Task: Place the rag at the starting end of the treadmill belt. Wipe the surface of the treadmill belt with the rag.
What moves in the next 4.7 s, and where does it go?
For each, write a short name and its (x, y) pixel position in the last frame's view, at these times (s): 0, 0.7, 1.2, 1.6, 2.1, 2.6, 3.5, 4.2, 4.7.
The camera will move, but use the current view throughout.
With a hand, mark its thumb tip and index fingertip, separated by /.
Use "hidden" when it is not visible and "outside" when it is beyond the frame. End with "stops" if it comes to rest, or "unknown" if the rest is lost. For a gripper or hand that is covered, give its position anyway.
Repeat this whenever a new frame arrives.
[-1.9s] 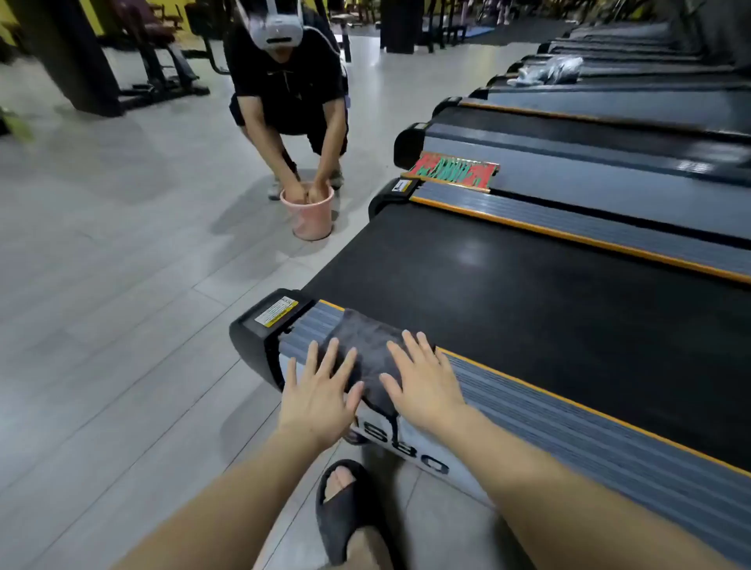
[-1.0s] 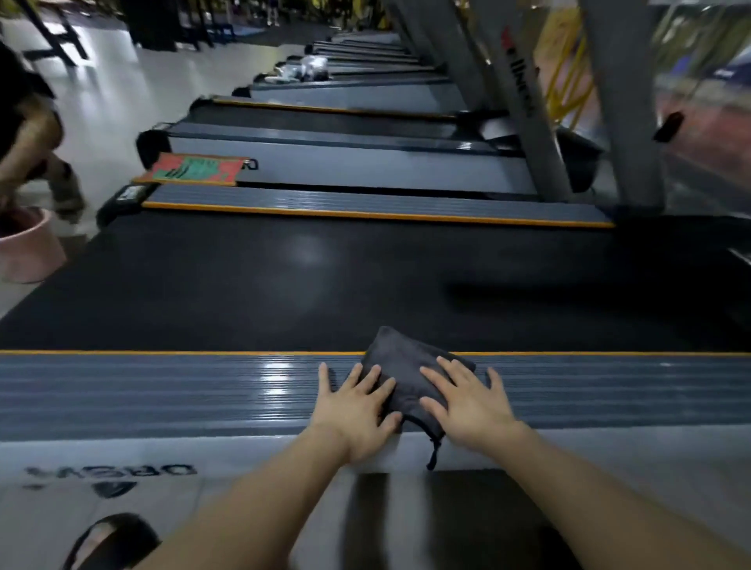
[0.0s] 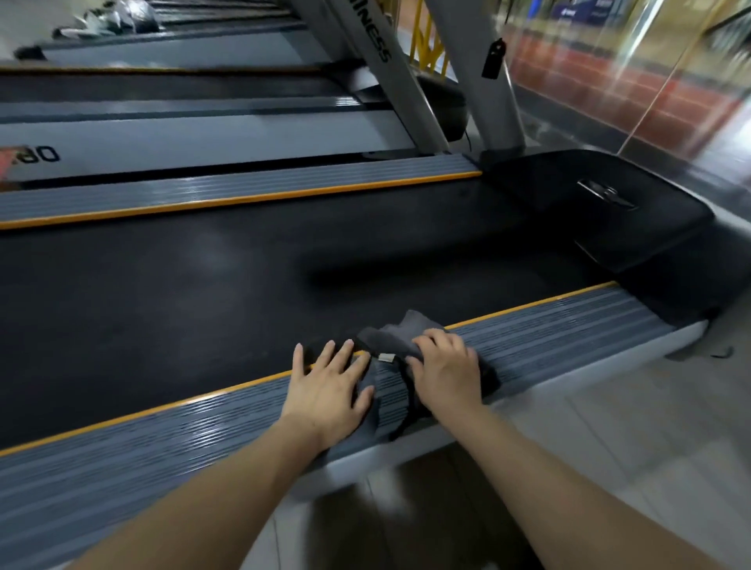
dark gray rag: (417, 347) (349, 299) (419, 243) (473, 205) (460, 211) (476, 187) (443, 186) (421, 189) (427, 193)
left hand: (372, 382)/(367, 348) (287, 352)/(275, 312) (376, 281)/(370, 256) (414, 242)/(408, 225) (418, 223)/(414, 212) (420, 220)/(413, 205) stops
right hand: (410, 361)/(419, 348) (356, 288)/(364, 288) (428, 240)/(433, 240) (480, 201)/(485, 204) (454, 216)/(458, 207) (473, 188)/(478, 183) (440, 186)/(438, 183) (418, 194)/(413, 190) (425, 199)/(421, 193)

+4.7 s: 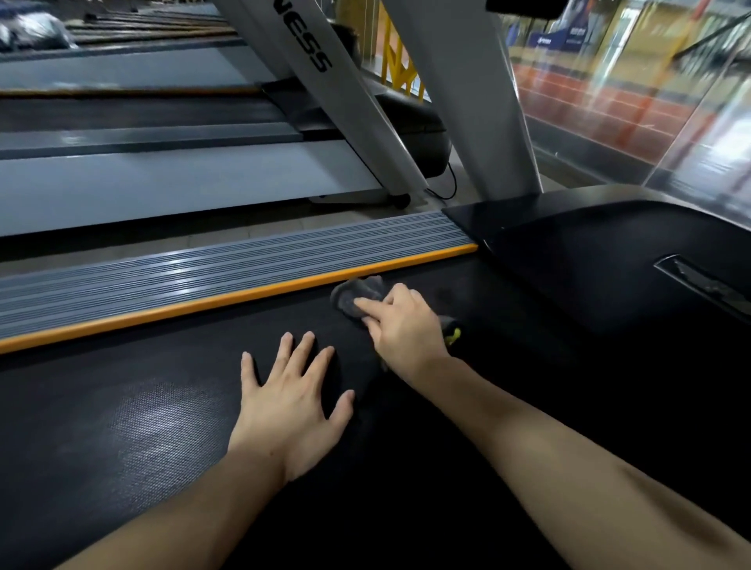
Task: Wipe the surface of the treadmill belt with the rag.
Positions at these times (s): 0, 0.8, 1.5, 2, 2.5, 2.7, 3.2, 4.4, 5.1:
dark gray rag: (373, 306) (500, 279) (452, 300) (478, 298) (508, 296) (383, 343) (386, 343) (425, 373) (508, 325)
left hand: (351, 388)/(330, 343) (351, 386)/(330, 340) (351, 387)/(331, 345) (353, 389)/(332, 347) (352, 387)/(332, 346) (351, 388)/(331, 347) (350, 388)/(331, 348) (383, 456)/(377, 414) (399, 458)/(376, 414)
right hand: (368, 319)/(362, 304) (496, 286)/(494, 272) (442, 310)/(441, 297) (474, 309)/(472, 297) (500, 309)/(501, 295) (388, 365)/(379, 340) (388, 368)/(386, 344) (436, 401)/(427, 378) (518, 342)/(512, 325)

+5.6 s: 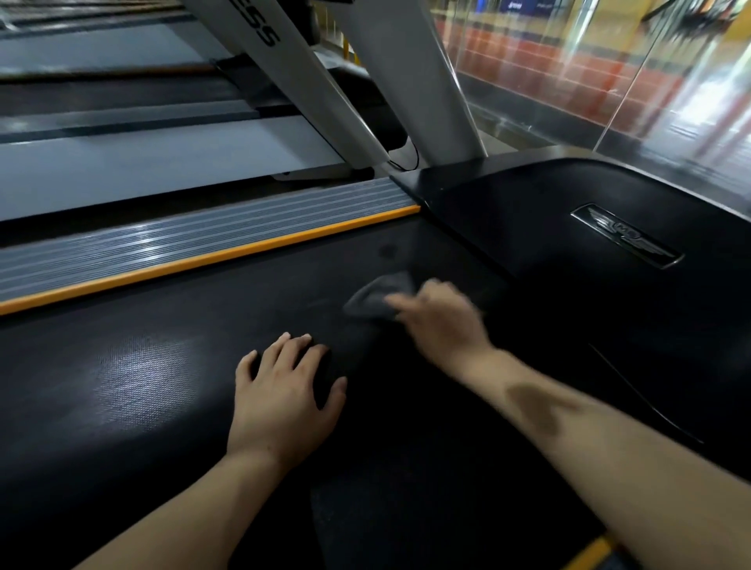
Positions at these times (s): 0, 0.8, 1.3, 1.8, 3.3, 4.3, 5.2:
dark gray rag: (392, 300) (468, 285) (485, 284) (495, 281) (391, 349) (407, 374) (523, 333)
left hand: (340, 378)/(322, 351) (342, 379)/(324, 350) (342, 380)/(323, 351) (345, 382)/(322, 351) (346, 381)/(323, 351) (400, 457)/(359, 365) (398, 458)/(357, 369)
right hand: (403, 315)/(397, 299) (461, 301)/(461, 285) (481, 293)/(482, 279) (492, 292)/(494, 281) (401, 368)/(394, 345) (415, 401)/(409, 373) (515, 355)/(515, 337)

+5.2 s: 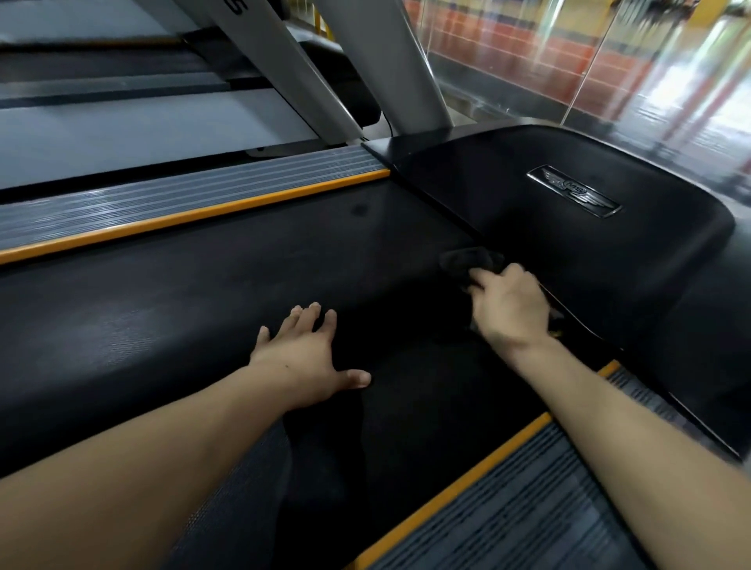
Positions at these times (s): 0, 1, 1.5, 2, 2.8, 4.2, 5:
dark gray rag: (479, 270) (405, 333) (420, 329) (440, 326) (466, 317) (500, 312) (311, 437)
left hand: (368, 373)/(331, 305) (367, 371)/(331, 304) (368, 372)/(331, 307) (392, 428)/(347, 337) (381, 440)/(332, 335) (382, 439)/(331, 338) (270, 473)/(262, 421)
right hand: (472, 289)/(473, 275) (404, 346)/(388, 322) (420, 341)/(406, 317) (436, 330)/(422, 310) (484, 330)/(469, 308) (502, 336)/(498, 314) (323, 458)/(317, 422)

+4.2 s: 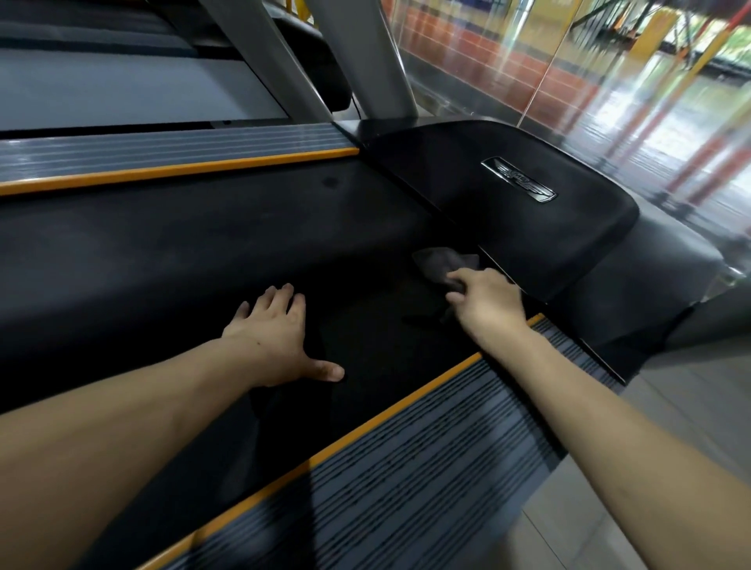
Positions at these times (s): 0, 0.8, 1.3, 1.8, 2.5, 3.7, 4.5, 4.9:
dark gray rag: (449, 270) (283, 359) (252, 311) (221, 240) (95, 206) (39, 214) outside (40, 224)
left hand: (344, 369)/(300, 287) (245, 388)/(235, 350) (151, 382)/(150, 343) (86, 291)/(90, 270) outside outside outside outside
right hand: (451, 290)/(448, 273) (292, 376)/(288, 348) (254, 321)/(255, 297) (225, 246)/(229, 228) (97, 207)/(83, 195) (41, 245)/(37, 224) (16, 253)/outside (44, 254)/(37, 237)

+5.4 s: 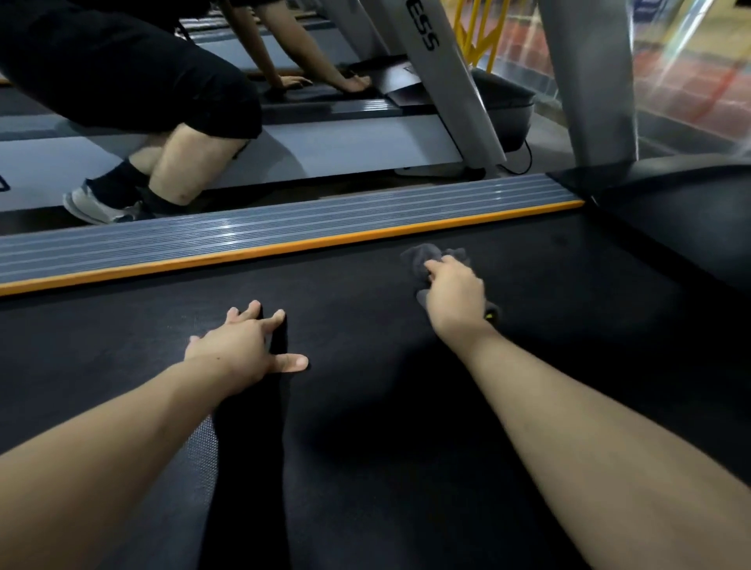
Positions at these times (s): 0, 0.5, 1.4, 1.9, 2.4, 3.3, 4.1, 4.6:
dark gray rag: (437, 273) (443, 284) (316, 317) (345, 315) (434, 313) (351, 357) (465, 340) (448, 349)
left hand: (311, 358)/(283, 305) (310, 357)/(282, 305) (307, 361)/(272, 305) (304, 425)/(273, 335) (303, 458)/(272, 359) (301, 463)/(265, 363) (303, 460)/(268, 360) (296, 499)/(263, 406)
right hand: (419, 304)/(425, 284) (446, 297)/(442, 286) (322, 338)/(306, 313) (339, 345)/(336, 323) (437, 326)/(432, 305) (373, 377)/(358, 351) (446, 365)/(461, 332) (439, 389)/(447, 345)

